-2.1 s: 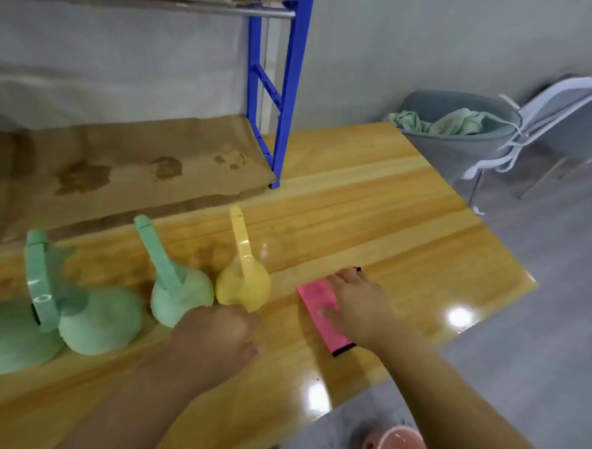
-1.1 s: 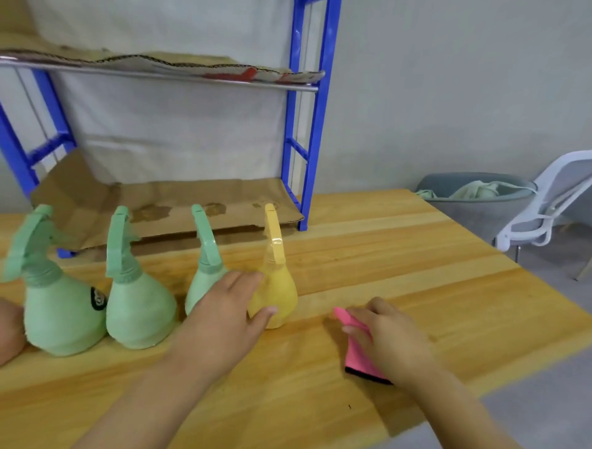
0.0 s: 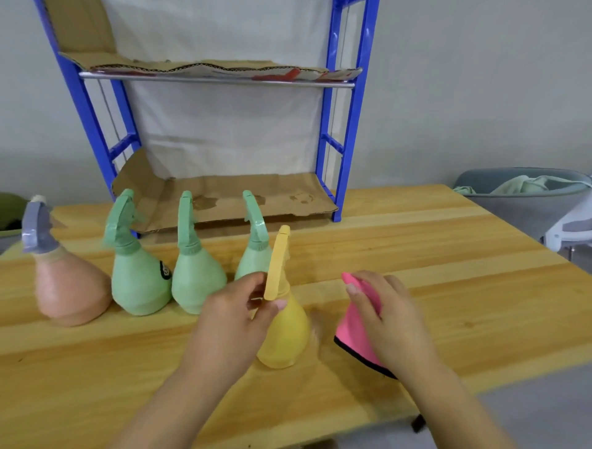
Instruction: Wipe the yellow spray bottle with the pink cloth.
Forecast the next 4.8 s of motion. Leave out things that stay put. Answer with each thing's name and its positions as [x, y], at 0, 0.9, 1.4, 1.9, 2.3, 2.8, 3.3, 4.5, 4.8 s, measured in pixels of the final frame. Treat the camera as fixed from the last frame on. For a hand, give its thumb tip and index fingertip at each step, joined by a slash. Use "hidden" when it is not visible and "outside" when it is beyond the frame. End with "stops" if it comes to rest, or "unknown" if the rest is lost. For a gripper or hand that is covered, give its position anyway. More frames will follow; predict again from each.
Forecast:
yellow spray bottle: [282, 319] [225, 349] [216, 351] [211, 347] [206, 347] [188, 342] [180, 344] [184, 340] [186, 339]
pink cloth with black trim: [358, 329] [260, 294] [245, 343] [277, 311] [284, 339] [231, 335] [230, 343] [248, 333] [265, 338]
left hand: [286, 302]/[287, 288] [231, 324]/[233, 300] [229, 324]/[230, 304] [202, 310]/[209, 293] [221, 306]/[216, 280] [193, 298]/[199, 280] [189, 299]/[199, 274] [198, 285]/[208, 264] [195, 288]/[205, 266]
right hand: [350, 286]/[343, 271] [240, 255]/[223, 234] [230, 315]/[213, 303] [261, 269]/[253, 243] [273, 297]/[268, 271] [229, 285]/[234, 278] [227, 295]/[231, 286] [244, 278]/[247, 260] [254, 286]/[251, 269]

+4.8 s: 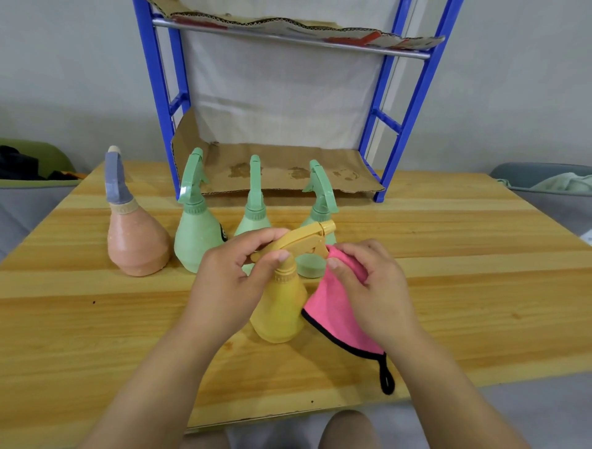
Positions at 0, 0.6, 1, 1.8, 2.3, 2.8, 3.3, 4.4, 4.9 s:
yellow spray bottle: [280, 298] [282, 299] [288, 299] [290, 299] [294, 311] [271, 300] [258, 302] [268, 302] [274, 274]
pink cloth with black trim: [337, 305] [348, 339] [349, 326] [335, 346] [344, 325] [307, 312] [286, 317] [299, 319] [293, 317]
left hand: [288, 250]/[296, 230] [282, 246]/[296, 226] [300, 246]/[311, 223] [294, 247]/[306, 223] [314, 265]/[316, 229] [263, 262]/[271, 233] [264, 262]/[273, 231] [288, 264]/[278, 243] [290, 263]/[277, 245]
right hand: [328, 256]/[324, 239] [336, 283]/[323, 274] [342, 279]/[333, 256] [322, 296]/[315, 277] [337, 282]/[331, 254] [297, 269]/[300, 247] [276, 265]/[277, 250] [299, 269]/[306, 252] [295, 267]/[299, 252]

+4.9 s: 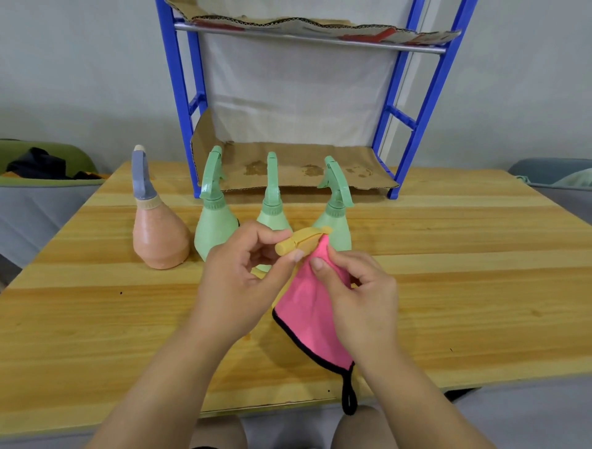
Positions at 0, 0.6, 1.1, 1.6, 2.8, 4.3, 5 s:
yellow spray bottle: [294, 264] [294, 282] [296, 290] [300, 292] [267, 309] [279, 314] [272, 318]
pink cloth with black trim: [311, 307] [320, 315] [321, 324] [328, 326] [296, 337] [345, 322] [312, 354]
left hand: [309, 254]/[297, 236] [301, 246]/[314, 231] [322, 253]/[333, 242] [315, 251]/[333, 243] [290, 274]/[292, 257] [283, 267]/[303, 236] [304, 284]/[297, 234]
right hand: [313, 260]/[316, 244] [322, 268]/[318, 252] [323, 272]/[318, 275] [327, 283]/[318, 268] [297, 277]/[288, 278] [347, 272]/[344, 248] [305, 304]/[293, 290]

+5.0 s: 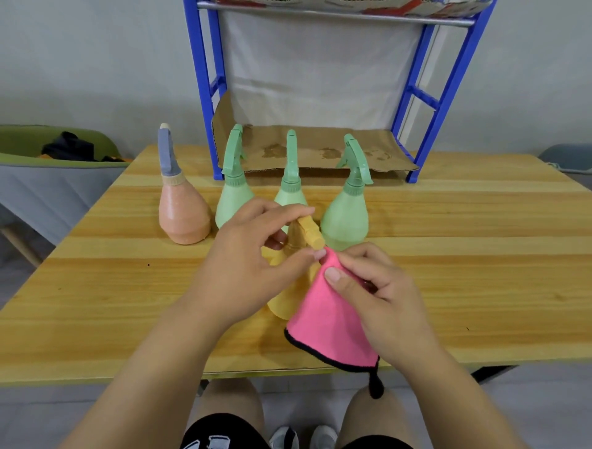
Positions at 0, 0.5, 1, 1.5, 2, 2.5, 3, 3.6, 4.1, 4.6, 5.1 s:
yellow spray bottle: [292, 282] [273, 289] [274, 264] [272, 262] [277, 268] [277, 263] [276, 235] [280, 196] [289, 207] [306, 243] [308, 263]
pink cloth with black trim: [330, 317] [300, 301] [298, 293] [305, 300] [321, 306] [306, 305] [298, 268] [300, 228] [307, 233] [328, 264] [333, 275]
left hand: [324, 250]/[318, 204] [297, 244]/[286, 191] [275, 232]/[277, 205] [260, 218]/[272, 194] [264, 272]/[220, 259] [292, 285]/[275, 239] [283, 253]/[283, 218] [278, 211]/[279, 187] [285, 221]/[285, 192] [308, 258]/[299, 231] [299, 277]/[304, 245]
right hand: [324, 270]/[312, 258] [289, 247]/[295, 226] [298, 240]/[294, 261] [300, 252]/[295, 269] [320, 271]/[326, 258] [304, 266]/[299, 245] [304, 233]/[301, 203] [304, 199]/[310, 162] [317, 211]/[318, 175] [335, 229]/[316, 213] [338, 241]/[314, 233]

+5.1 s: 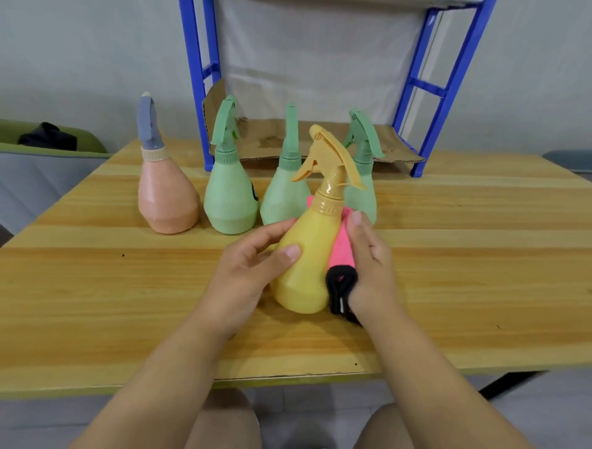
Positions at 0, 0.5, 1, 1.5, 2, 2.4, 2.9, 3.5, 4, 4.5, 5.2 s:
yellow spray bottle: [313, 241] [308, 231] [305, 226] [310, 228] [309, 229] [311, 225] [316, 231] [315, 232] [313, 230] [304, 226] [281, 211]
pink cloth with black trim: [341, 257] [329, 254] [323, 249] [340, 256] [338, 255] [337, 256] [349, 257] [348, 261] [341, 259] [320, 258] [322, 256]
left hand: [301, 256]/[307, 222] [298, 247]/[299, 219] [297, 243]/[289, 215] [297, 250]/[295, 217] [295, 242]/[295, 222] [297, 249]/[294, 219] [308, 257]/[302, 221] [301, 254]/[308, 226] [308, 259]/[307, 223] [313, 256]/[309, 217] [287, 230]/[279, 201]
right hand: [348, 214]/[318, 209] [339, 222]/[326, 187] [340, 222]/[338, 185] [347, 216]/[330, 192] [348, 219]/[331, 193] [349, 221]/[333, 195] [352, 216]/[327, 203] [354, 222]/[330, 205] [350, 223]/[334, 196] [332, 229]/[337, 192] [332, 228]/[317, 198]

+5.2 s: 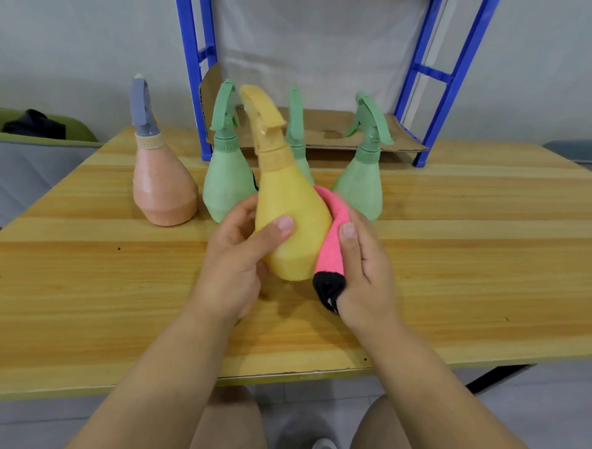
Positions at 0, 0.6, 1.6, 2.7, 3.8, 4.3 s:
yellow spray bottle: [288, 202] [301, 200] [320, 204] [323, 201] [321, 197] [329, 198]
pink cloth with black trim: [330, 248] [336, 249] [348, 253] [346, 251] stops
left hand: [295, 222]/[284, 191] [302, 224]/[289, 202] [311, 243]/[303, 208] [330, 264]/[312, 205] [319, 245]/[293, 196] [312, 233]/[304, 205]
right hand: [341, 219]/[324, 188] [355, 218]/[326, 192] [371, 215]/[339, 193] [367, 214]/[340, 188] stops

